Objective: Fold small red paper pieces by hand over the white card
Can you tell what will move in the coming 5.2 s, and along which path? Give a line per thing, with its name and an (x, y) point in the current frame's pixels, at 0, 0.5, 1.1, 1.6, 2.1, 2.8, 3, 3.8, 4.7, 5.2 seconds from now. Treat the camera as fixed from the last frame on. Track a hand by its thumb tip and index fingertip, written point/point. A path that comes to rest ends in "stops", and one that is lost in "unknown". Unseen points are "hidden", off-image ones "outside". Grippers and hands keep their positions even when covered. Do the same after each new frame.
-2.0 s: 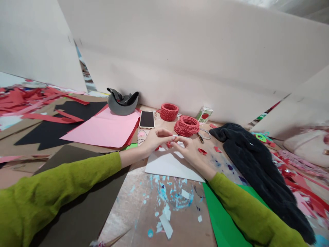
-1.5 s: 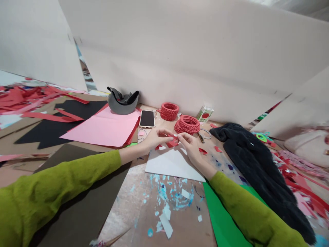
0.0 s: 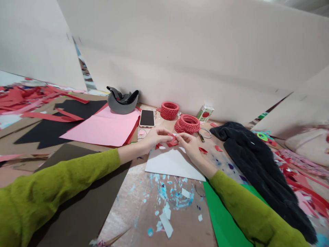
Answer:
right hand: (177, 136)/(174, 139) (175, 137)/(173, 139) (177, 136)/(174, 137) (176, 136)/(173, 138) (176, 139)/(173, 138) (179, 141)/(174, 140) (176, 144)/(172, 142) (179, 139)/(175, 138) (177, 138)/(175, 136) (176, 137)/(175, 138)

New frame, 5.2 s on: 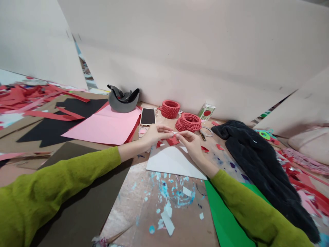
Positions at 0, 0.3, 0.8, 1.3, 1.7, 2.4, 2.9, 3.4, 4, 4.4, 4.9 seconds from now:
small red paper piece: (175, 135) (176, 136) (176, 136) (177, 135) (175, 136) (163, 135) hidden hidden hidden hidden hidden
left hand: (174, 136)/(174, 132) (176, 138)/(177, 135) (177, 138)/(176, 136) (177, 137)/(177, 136) (177, 136)/(176, 137) (164, 127)/(169, 125) (173, 136)/(175, 134) (173, 135)/(174, 137) (172, 135)/(172, 140) (173, 136)/(173, 140) (171, 138)/(173, 139)
right hand: (177, 136)/(177, 136) (178, 137)/(177, 137) (176, 137)/(176, 140) (178, 136)/(180, 142) (177, 136)/(178, 142) (173, 141)/(176, 137) (177, 137)/(178, 134) (176, 139)/(175, 135) (176, 137)/(175, 137) stops

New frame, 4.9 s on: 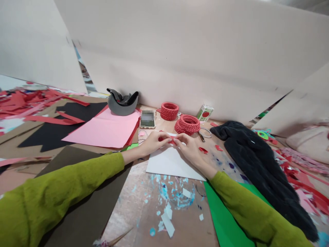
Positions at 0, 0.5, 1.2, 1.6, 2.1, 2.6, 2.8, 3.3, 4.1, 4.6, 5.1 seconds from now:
right hand: (174, 140)/(174, 140) (174, 140)/(174, 143) (175, 139)/(174, 138) (175, 140)/(173, 137) (175, 139)/(174, 139) (176, 139)/(174, 139) (176, 139)/(174, 138) (176, 139)/(174, 140) (175, 141)/(172, 137) (170, 146)/(168, 137) (174, 142)/(172, 139)

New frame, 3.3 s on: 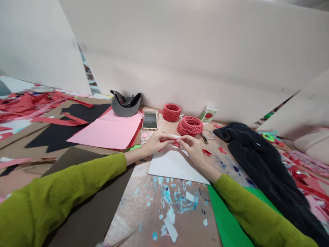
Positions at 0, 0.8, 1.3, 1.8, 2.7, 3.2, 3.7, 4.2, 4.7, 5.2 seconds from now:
left hand: (173, 142)/(177, 139) (174, 139)/(175, 140) (175, 143)/(172, 143) (173, 138)/(172, 139) (174, 140)/(175, 141) (174, 140)/(174, 141) (175, 140)/(175, 142) stops
right hand: (178, 141)/(177, 142) (178, 143)/(175, 139) (173, 147)/(171, 139) (176, 143)/(174, 141) (179, 142)/(178, 142) (178, 144)/(176, 145) (179, 141)/(176, 144) (179, 141)/(176, 143) (178, 142)/(177, 145) (183, 140)/(178, 138)

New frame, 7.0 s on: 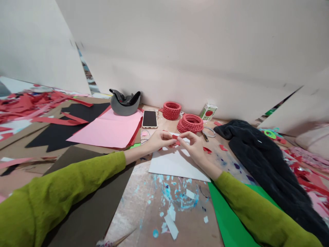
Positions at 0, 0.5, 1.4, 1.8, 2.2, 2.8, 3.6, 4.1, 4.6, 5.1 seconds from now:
left hand: (178, 142)/(177, 144) (174, 132)/(177, 137) (175, 137)/(175, 135) (175, 137)/(175, 135) (175, 135)/(174, 132) (177, 138)/(176, 135) (179, 141)/(178, 138) (177, 138)/(177, 135) stops
right hand: (179, 138)/(179, 138) (181, 139)/(179, 139) (179, 138)/(178, 137) (179, 139)/(177, 138) (181, 138)/(179, 136) (180, 139)/(178, 140) (177, 139)/(177, 146) (176, 140)/(176, 143) (180, 137)/(178, 140) (180, 138)/(178, 139)

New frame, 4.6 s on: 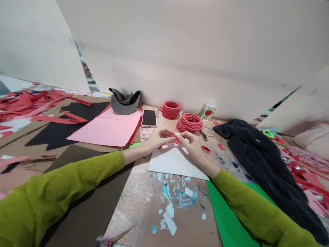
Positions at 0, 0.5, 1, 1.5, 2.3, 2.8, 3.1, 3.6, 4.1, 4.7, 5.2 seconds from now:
left hand: (176, 139)/(175, 136) (176, 138)/(175, 135) (176, 139)/(175, 136) (175, 137)/(174, 134) (175, 138)/(174, 137) (174, 138)/(173, 135) (173, 134)/(172, 130) (175, 137)/(176, 134) (175, 138)/(175, 134) (175, 137)/(175, 136) (177, 138)/(177, 137)

